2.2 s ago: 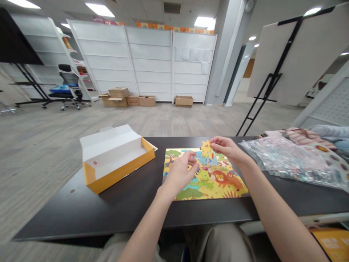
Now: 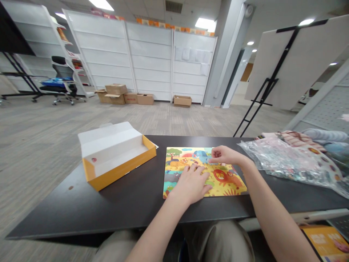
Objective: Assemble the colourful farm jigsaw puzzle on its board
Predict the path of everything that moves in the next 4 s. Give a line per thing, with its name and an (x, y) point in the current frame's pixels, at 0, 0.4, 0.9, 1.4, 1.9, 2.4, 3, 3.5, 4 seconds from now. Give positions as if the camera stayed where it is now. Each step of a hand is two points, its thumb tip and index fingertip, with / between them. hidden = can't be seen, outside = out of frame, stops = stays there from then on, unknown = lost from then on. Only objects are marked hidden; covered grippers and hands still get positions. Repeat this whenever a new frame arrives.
green and brown jigsaw piece: hidden (251, 175) (249, 173) (237, 158) (221, 158) (222, 160) stops
right hand: (209, 164)/(215, 160) (235, 145)/(241, 151) (252, 181)/(249, 172) (237, 156)/(235, 152) (223, 158)/(220, 155) (222, 162)/(220, 158) (222, 162)/(219, 158) (221, 161)/(219, 158) (219, 161)/(218, 156)

